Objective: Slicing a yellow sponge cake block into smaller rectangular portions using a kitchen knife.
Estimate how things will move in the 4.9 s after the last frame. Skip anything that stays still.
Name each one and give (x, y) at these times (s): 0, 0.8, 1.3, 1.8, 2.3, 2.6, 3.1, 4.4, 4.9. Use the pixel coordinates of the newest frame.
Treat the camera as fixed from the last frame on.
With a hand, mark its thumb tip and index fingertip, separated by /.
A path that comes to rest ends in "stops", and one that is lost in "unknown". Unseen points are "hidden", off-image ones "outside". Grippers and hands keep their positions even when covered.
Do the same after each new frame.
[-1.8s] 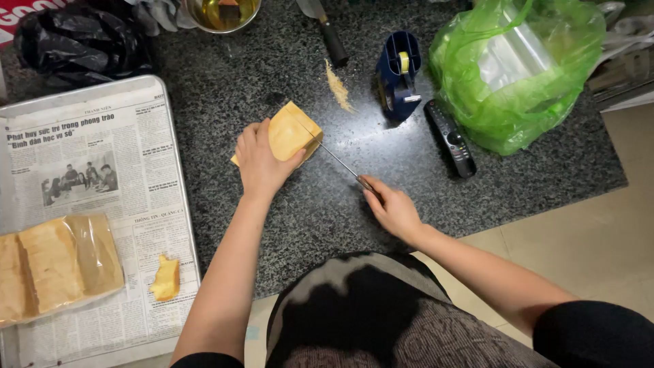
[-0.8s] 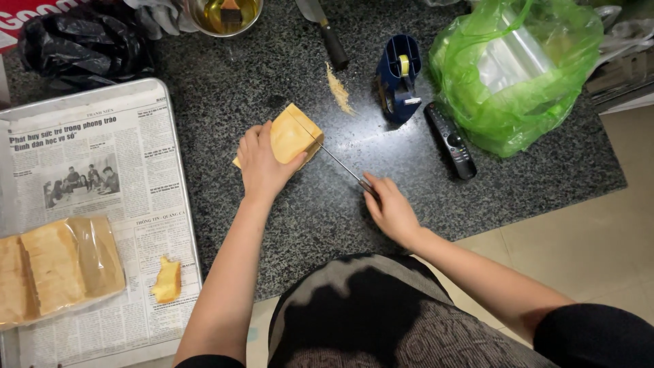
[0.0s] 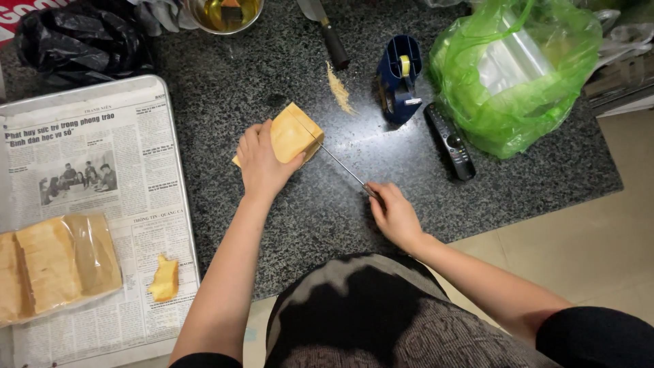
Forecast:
long serrated knife with brown handle: (340, 164) (336, 159) (304, 127) (331, 155) (318, 141) (334, 156) (312, 136) (324, 150) (327, 152)
right hand: (372, 200)/(369, 185) (369, 197)/(360, 179) (338, 167)/(325, 149) (364, 194)/(354, 176) (350, 179)/(339, 163) (367, 195)/(357, 179) (344, 174)/(333, 155) (357, 185)/(347, 168) (358, 189)/(351, 173)

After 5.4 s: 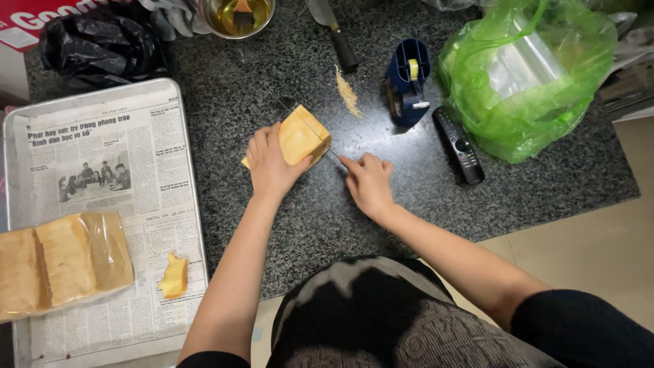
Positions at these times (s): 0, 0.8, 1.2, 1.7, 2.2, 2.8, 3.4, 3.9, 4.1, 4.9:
long serrated knife with brown handle: (320, 141) (328, 148) (330, 151) (323, 140) (345, 162) (328, 144) (325, 140) (348, 161) (335, 149) (340, 153)
right hand: (350, 177)/(341, 160) (357, 183)/(348, 166) (360, 188)/(353, 170) (352, 179)/(344, 161) (377, 202)/(369, 186) (358, 181)/(348, 163) (356, 174)/(347, 159) (381, 197)/(373, 183) (364, 184)/(356, 168) (371, 188)/(364, 173)

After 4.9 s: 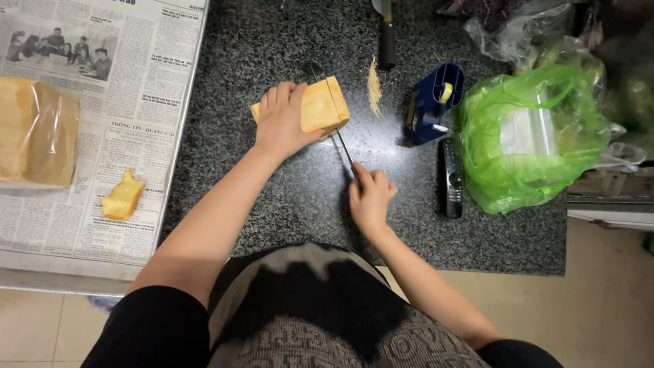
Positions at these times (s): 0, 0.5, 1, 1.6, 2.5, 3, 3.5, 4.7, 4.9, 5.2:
long serrated knife with brown handle: (340, 138) (344, 145) (331, 111) (344, 146) (341, 136) (342, 142) (332, 121) (328, 117) (339, 144) (333, 125)
right hand: (355, 182)/(356, 165) (358, 191)/(359, 174) (344, 153)/(344, 136) (358, 192)/(358, 175) (354, 180)/(354, 163) (358, 187)/(359, 171) (349, 161)/(348, 144) (344, 160)/(342, 142) (356, 187)/(356, 172) (347, 167)/(346, 150)

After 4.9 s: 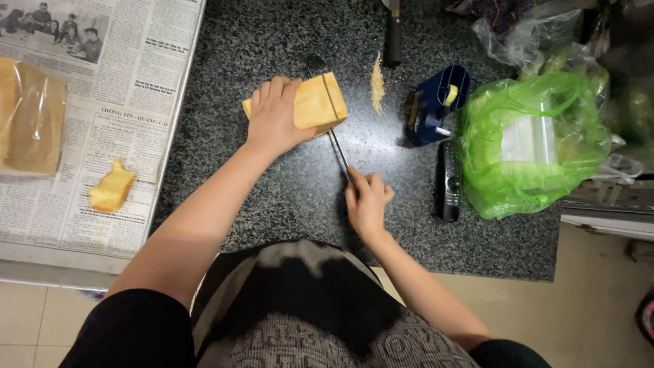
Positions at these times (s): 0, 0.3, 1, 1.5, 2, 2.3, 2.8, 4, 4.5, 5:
long serrated knife with brown handle: (335, 142) (330, 123) (338, 148) (342, 83) (345, 119) (330, 95) (324, 112) (319, 105) (307, 71) (331, 135)
right hand: (350, 187)/(350, 171) (342, 166)/(342, 149) (352, 193)/(352, 176) (356, 157)/(360, 138) (361, 177)/(363, 160) (347, 164)/(349, 145) (344, 177)/(344, 158) (339, 168)/(338, 149) (327, 140)/(327, 117) (352, 202)/(352, 182)

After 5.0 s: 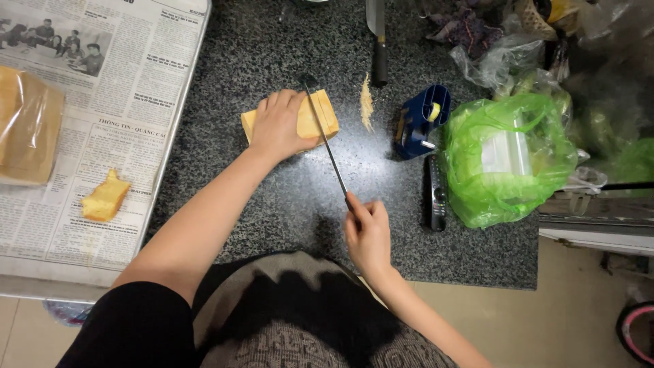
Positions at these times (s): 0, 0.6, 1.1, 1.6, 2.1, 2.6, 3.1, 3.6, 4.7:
long serrated knife with brown handle: (329, 151) (307, 90) (327, 140) (310, 97) (328, 141) (316, 109) (324, 133) (317, 118) (327, 142)
right hand: (349, 215)/(348, 196) (326, 149)/(324, 130) (346, 203)/(346, 186) (328, 157)/(329, 138) (348, 201)/(350, 185) (333, 165)/(334, 147) (342, 193)/(343, 176) (335, 174)/(337, 157) (345, 201)/(346, 185)

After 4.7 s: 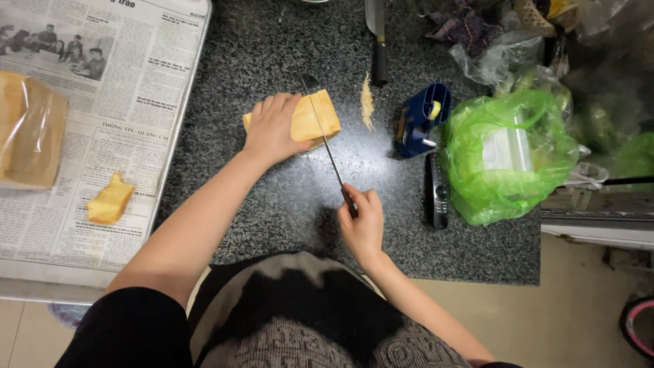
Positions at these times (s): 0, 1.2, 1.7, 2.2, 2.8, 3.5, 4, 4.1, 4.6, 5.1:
long serrated knife with brown handle: (326, 144) (315, 114) (324, 139) (311, 102) (324, 140) (328, 150) (314, 113) (319, 126) (319, 127) (326, 148)
right hand: (345, 202)/(346, 187) (333, 173)/(335, 155) (343, 195)/(345, 179) (329, 158)/(329, 141) (342, 195)/(343, 180) (346, 205)/(347, 189) (331, 168)/(331, 152) (335, 179)/(336, 164) (335, 181)/(337, 165) (344, 203)/(344, 186)

